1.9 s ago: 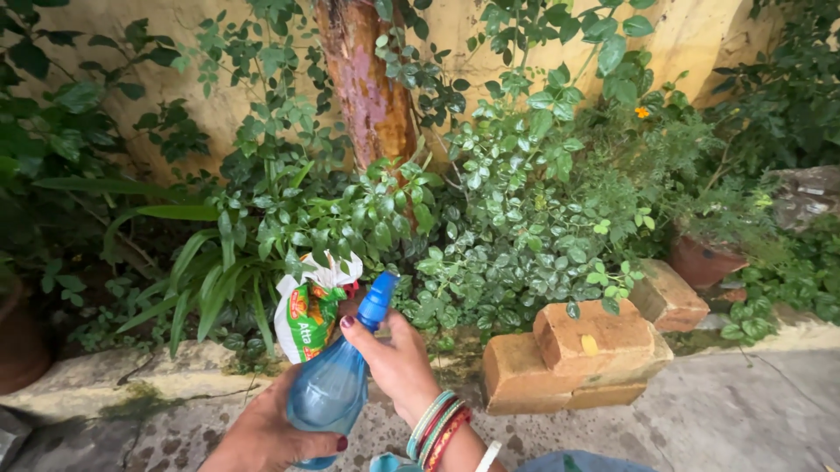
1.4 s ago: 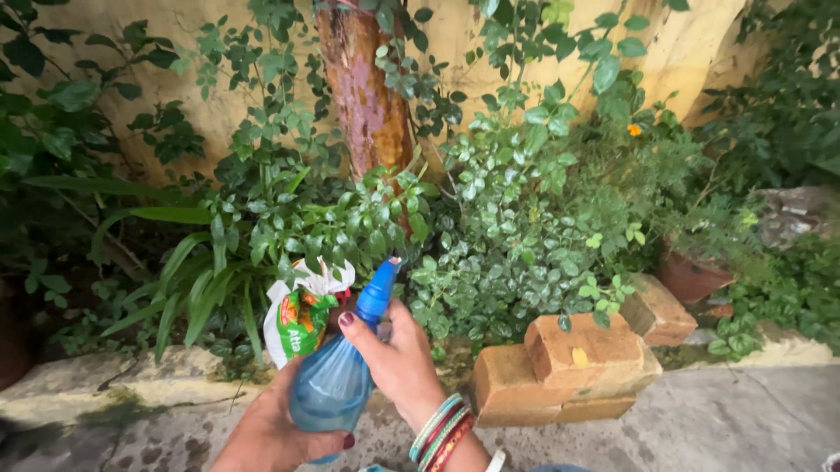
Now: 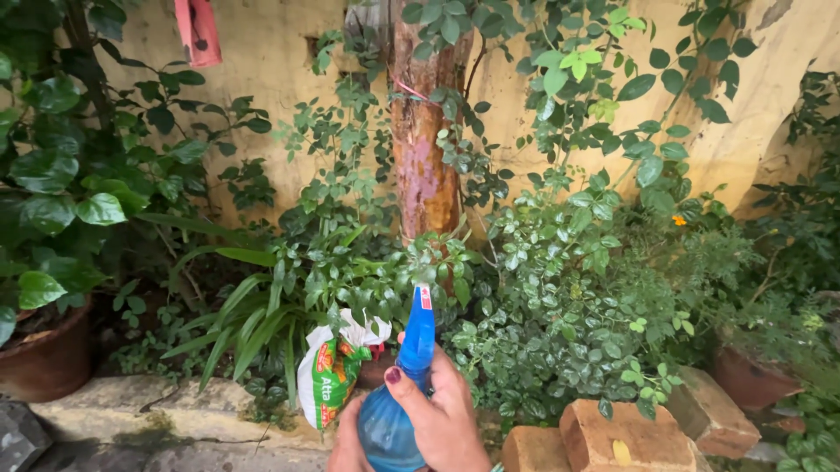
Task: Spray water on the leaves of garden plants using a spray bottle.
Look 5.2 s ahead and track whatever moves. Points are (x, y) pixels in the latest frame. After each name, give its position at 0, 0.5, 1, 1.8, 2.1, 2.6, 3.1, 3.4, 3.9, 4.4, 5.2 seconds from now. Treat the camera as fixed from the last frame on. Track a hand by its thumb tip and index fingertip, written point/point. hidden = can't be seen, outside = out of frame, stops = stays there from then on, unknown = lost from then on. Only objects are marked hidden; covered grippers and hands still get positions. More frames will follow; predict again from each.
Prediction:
blue spray bottle: (400, 393) (409, 392) (420, 397) (435, 393) (439, 393) (433, 399) (431, 400) (434, 403) (435, 401) (455, 385) (455, 393)
left hand: (409, 459)/(358, 394) (422, 449)/(361, 392) (438, 457)/(369, 387) (419, 441)/(386, 387) (417, 436)/(390, 384) (409, 440)/(385, 398) (399, 445)/(383, 404) (414, 445)/(384, 403) (431, 459)/(381, 394) (442, 450)/(396, 366) (473, 453)/(407, 387)
right hand: (391, 375)/(402, 345) (388, 370)/(408, 350) (402, 363)/(419, 348) (420, 355)/(446, 319) (424, 356)/(445, 343) (412, 365)/(430, 353) (403, 367)/(419, 352) (409, 367)/(425, 353) (413, 365)/(433, 344) (434, 351)/(456, 334) (427, 363)/(450, 328)

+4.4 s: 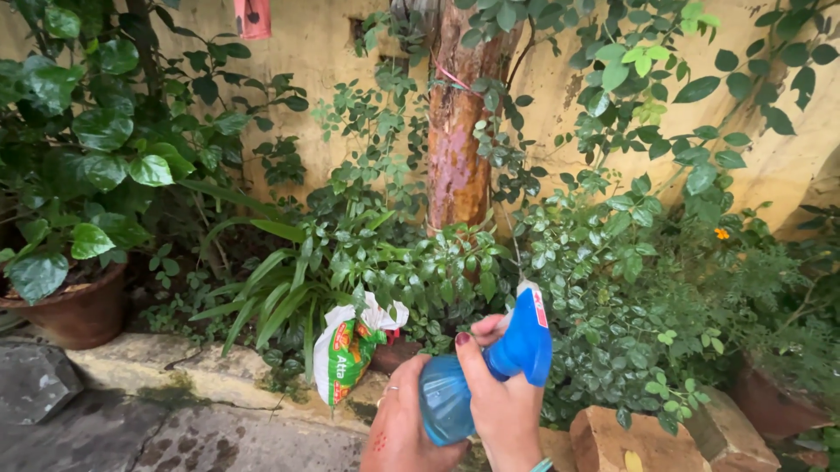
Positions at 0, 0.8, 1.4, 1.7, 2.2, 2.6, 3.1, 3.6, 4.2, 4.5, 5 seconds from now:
blue spray bottle: (479, 374) (478, 382) (468, 366) (454, 335) (393, 309) (388, 274) (379, 261) (376, 263) (356, 278) (350, 274) (342, 285)
left hand: (460, 435)/(422, 350) (489, 441)/(430, 372) (489, 425)/(435, 351) (469, 397)/(414, 324) (422, 363)/(366, 307) (416, 334)/(368, 291) (410, 320)/(360, 282) (408, 318)/(356, 284) (400, 327)/(344, 294) (396, 314)/(340, 282) (372, 307)/(331, 298)
right hand: (462, 340)/(484, 326) (456, 349)/(480, 319) (441, 343)/(462, 321) (423, 310)/(445, 281) (361, 284)/(383, 248) (360, 246)/(375, 236) (347, 236)/(362, 226) (342, 237)/(356, 226) (315, 251)/(337, 219) (313, 254)/(328, 244) (292, 271)/(304, 253)

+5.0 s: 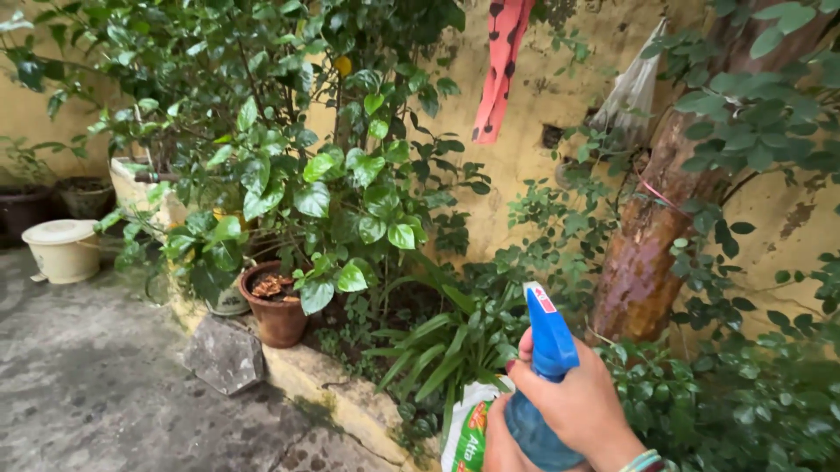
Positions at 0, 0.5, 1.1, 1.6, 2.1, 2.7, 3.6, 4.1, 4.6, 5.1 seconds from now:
blue spray bottle: (543, 391) (526, 384) (516, 379) (505, 391) (481, 392) (542, 354) (585, 371) (590, 374) (587, 383) (583, 388)
left hand: (559, 422)/(514, 395) (555, 424)/(495, 380) (569, 432)/(488, 374) (568, 432)/(479, 376) (547, 434)/(457, 393) (568, 422)/(515, 363) (617, 443)/(553, 366) (620, 451)/(551, 363) (621, 459)/(550, 374) (625, 459)/(554, 381)
right hand: (514, 366)/(525, 351) (500, 359)/(510, 343) (481, 356)/(489, 327) (462, 374)/(468, 341) (440, 375)/(442, 337) (511, 327)/(523, 308) (565, 334)/(587, 325) (572, 340)/(590, 337) (568, 346)/(587, 339) (564, 347)/(580, 333)

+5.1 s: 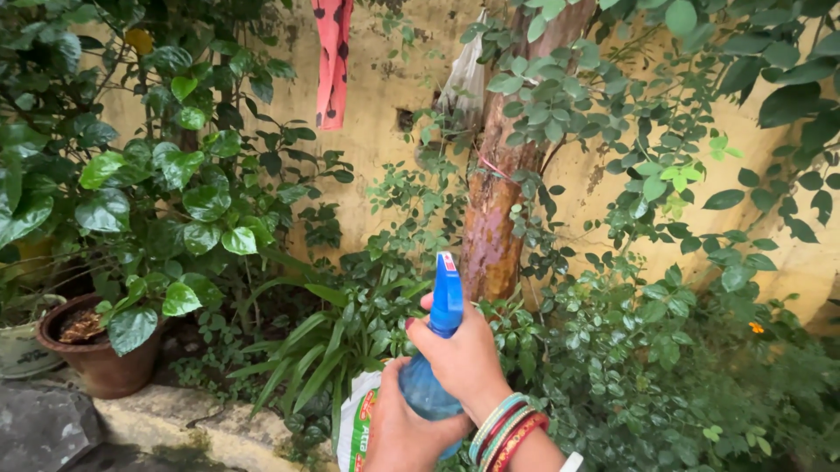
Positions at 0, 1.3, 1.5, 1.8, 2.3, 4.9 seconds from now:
blue spray bottle: (436, 357) (432, 350) (433, 352) (433, 352) (435, 354) (418, 371)
left hand: (477, 410)/(414, 356) (475, 406)/(404, 354) (475, 406)/(406, 353) (473, 406)/(405, 355) (474, 410)/(402, 354) (475, 332)/(450, 323)
right hand: (412, 323)/(427, 306) (409, 315)/(434, 303) (411, 314)/(434, 301) (407, 315)/(418, 316) (413, 319)/(428, 312) (410, 433)/(432, 376)

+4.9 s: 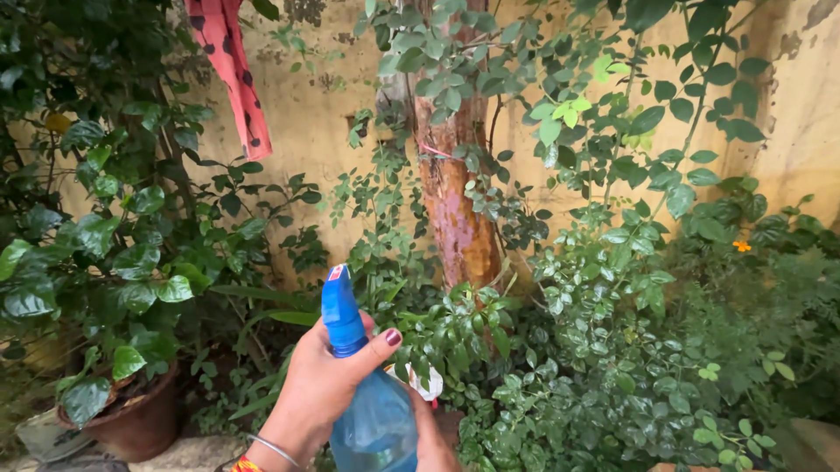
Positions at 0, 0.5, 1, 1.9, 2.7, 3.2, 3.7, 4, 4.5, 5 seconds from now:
blue spray bottle: (364, 387) (372, 389) (372, 383) (363, 413) outside outside outside (311, 454) (332, 436) (350, 418)
left hand: (392, 338)/(373, 334) (402, 345)/(381, 333) (409, 338)/(384, 327) (393, 342)/(363, 353) (340, 427)/(330, 419) (311, 439)/(307, 414) (304, 426)/(313, 406) (297, 399)/(319, 400) (326, 376)/(342, 385) (352, 354)/(368, 365)

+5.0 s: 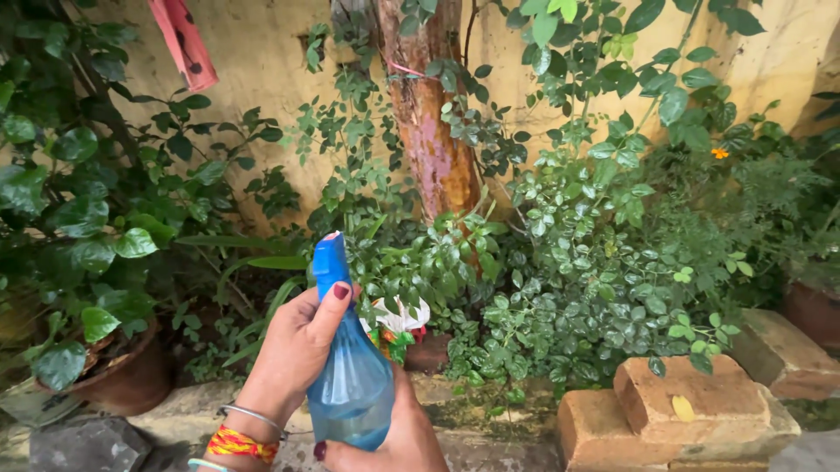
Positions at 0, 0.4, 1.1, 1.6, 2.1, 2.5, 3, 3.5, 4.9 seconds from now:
blue spray bottle: (346, 354) (365, 335) (380, 327) (393, 318) (395, 323) (371, 341) (333, 377) (309, 395) (310, 384)
left hand: (341, 290)/(359, 300) (367, 273)/(375, 296) (404, 271)/(396, 268) (425, 265)/(411, 266) (429, 268)/(411, 274) (400, 286)/(386, 303) (353, 320)/(344, 330) (327, 342)/(313, 337) (319, 423)/(322, 398)
right hand: (333, 444)/(364, 353) (345, 424)/(374, 340) (359, 408)/(407, 326) (370, 398)/(425, 323) (369, 402)/(416, 331) (347, 424)/(398, 344) (321, 465)/(366, 370) outside/(350, 379) (249, 379)/(275, 306)

